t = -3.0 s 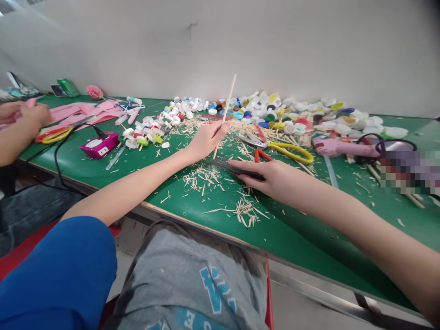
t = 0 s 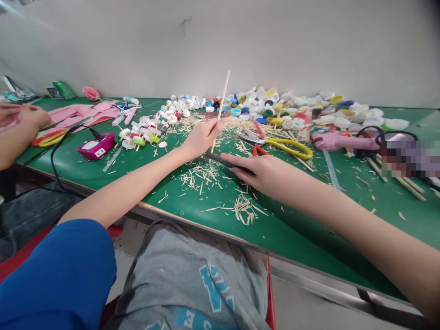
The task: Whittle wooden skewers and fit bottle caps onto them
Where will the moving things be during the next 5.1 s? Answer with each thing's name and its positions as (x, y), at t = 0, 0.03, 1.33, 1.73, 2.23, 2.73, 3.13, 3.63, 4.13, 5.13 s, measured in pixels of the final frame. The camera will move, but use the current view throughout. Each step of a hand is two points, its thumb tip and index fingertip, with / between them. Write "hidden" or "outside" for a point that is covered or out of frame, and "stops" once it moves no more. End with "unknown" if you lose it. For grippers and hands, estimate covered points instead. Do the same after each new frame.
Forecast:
right hand: (236, 169)/(222, 156) (236, 170)/(222, 156) (245, 169)/(229, 157) (247, 168)/(228, 155) (245, 168)/(226, 156) (244, 169)/(229, 156) (242, 170)/(227, 158) (239, 171)/(225, 158) (241, 172)/(228, 159) (244, 169)/(228, 156)

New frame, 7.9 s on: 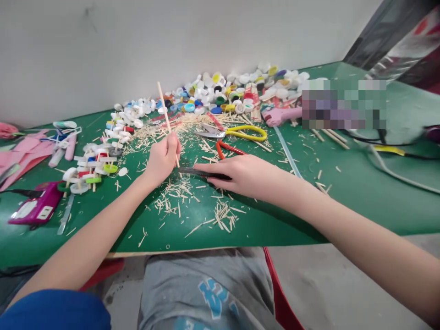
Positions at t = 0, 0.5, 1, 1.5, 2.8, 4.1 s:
wooden skewer: (168, 125) (170, 130) (179, 128) (171, 126) (173, 131) (172, 135)
dark utility knife: (203, 173) (191, 174) (192, 172) (184, 171) (189, 170) (202, 175)
right hand: (213, 181)/(195, 169) (195, 180)/(195, 175) (195, 174)/(188, 173) (192, 177)/(188, 171) (194, 178)/(189, 170) (196, 183)/(207, 180)

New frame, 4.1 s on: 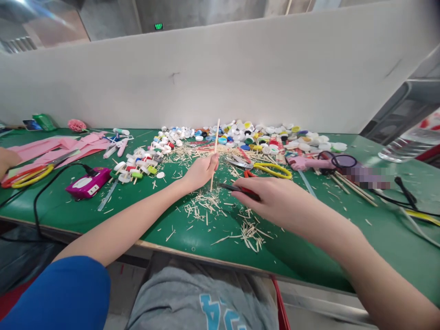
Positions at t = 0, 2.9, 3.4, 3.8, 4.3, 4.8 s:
wooden skewer: (215, 154) (218, 146) (218, 146) (217, 150) stops
dark utility knife: (238, 190) hidden hidden hidden (220, 188) (219, 186)
left hand: (219, 153)/(215, 171) (219, 154)/(221, 165) (219, 153)/(222, 164) (219, 153)/(219, 168) stops

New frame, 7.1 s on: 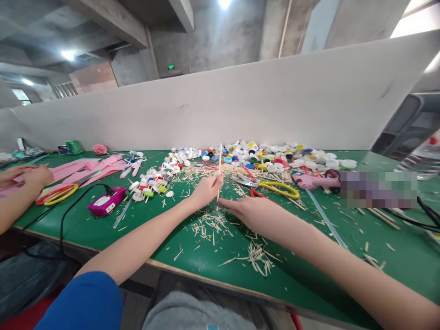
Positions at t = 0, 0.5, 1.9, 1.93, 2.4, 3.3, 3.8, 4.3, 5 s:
dark utility knife: (223, 207) (225, 206) (226, 208) (226, 208) (226, 202) (226, 207) (238, 211) (234, 205) (233, 207)

